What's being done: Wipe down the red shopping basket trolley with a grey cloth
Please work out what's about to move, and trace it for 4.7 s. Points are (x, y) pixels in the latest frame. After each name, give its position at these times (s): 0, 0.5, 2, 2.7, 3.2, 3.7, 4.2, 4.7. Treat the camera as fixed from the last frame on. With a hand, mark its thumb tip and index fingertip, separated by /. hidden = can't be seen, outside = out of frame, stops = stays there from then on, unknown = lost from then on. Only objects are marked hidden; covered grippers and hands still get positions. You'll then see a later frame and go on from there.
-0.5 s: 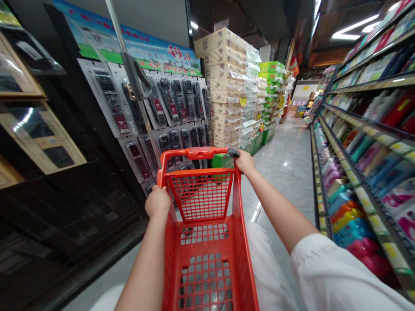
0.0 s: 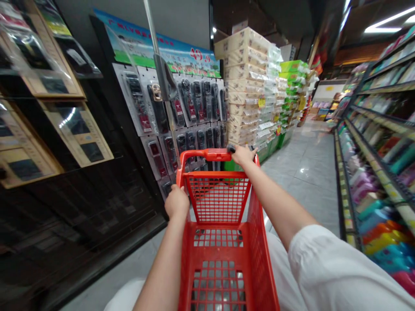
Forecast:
grey cloth: (233, 149) (201, 155) (187, 164) (221, 134) (215, 157) (224, 159) (225, 155) (197, 154)
right hand: (231, 151)/(230, 151) (205, 160)/(197, 153) (186, 169)/(180, 164) (220, 145)/(215, 133) (218, 166)/(206, 157) (226, 163)/(215, 161) (230, 160)/(219, 154) (197, 155)/(197, 153)

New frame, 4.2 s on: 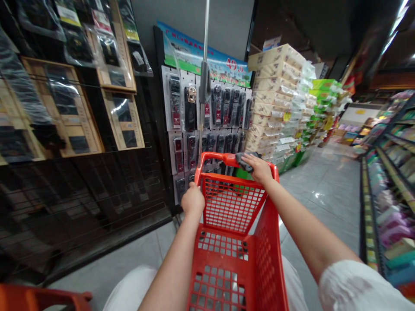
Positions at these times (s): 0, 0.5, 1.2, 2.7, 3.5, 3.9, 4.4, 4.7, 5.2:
grey cloth: (246, 162) (219, 156) (210, 163) (207, 161) (208, 167) (204, 173) (191, 188) (194, 178) (190, 212)
left hand: (198, 187)/(196, 190) (198, 188)/(196, 190) (199, 189)/(196, 190) (197, 189)/(195, 191) (186, 182)/(197, 188) (171, 191)/(194, 188) stops
right hand: (251, 167)/(240, 159) (219, 156)/(218, 155) (213, 165)/(207, 161) (204, 164)/(198, 154) (204, 171)/(202, 167) (205, 178)/(200, 173) (196, 196)/(185, 186) (198, 184)/(189, 179) (194, 215)/(186, 214)

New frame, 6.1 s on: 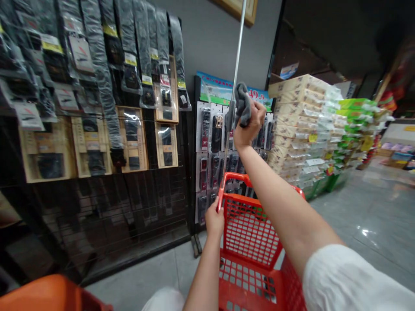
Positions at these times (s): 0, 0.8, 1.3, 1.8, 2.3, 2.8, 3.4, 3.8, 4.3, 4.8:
grey cloth: (243, 105) (224, 140) (220, 188) (251, 200) (231, 197) (273, 204) (291, 202) (296, 173) (280, 182) (283, 186)
right hand: (241, 115)/(243, 100) (224, 153)/(214, 149) (225, 196)/(214, 192) (259, 207)/(250, 194) (231, 200)/(225, 190) (275, 209)/(266, 198) (300, 210)/(288, 199) (298, 181)/(295, 173) (287, 186)/(274, 178) (284, 191)/(276, 185)

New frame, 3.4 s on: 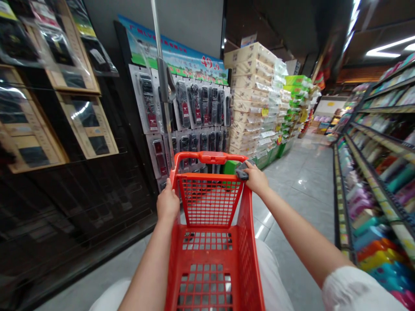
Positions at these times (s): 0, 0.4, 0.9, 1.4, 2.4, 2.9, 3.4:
grey cloth: (242, 173) (245, 147) (233, 157) (235, 160) (249, 168) (253, 177) (253, 180)
right hand: (248, 179)/(239, 171) (246, 154)/(245, 147) (238, 160)/(228, 154) (236, 165)/(230, 161) (250, 173)/(248, 175) (254, 183)/(248, 182) (253, 189)/(245, 184)

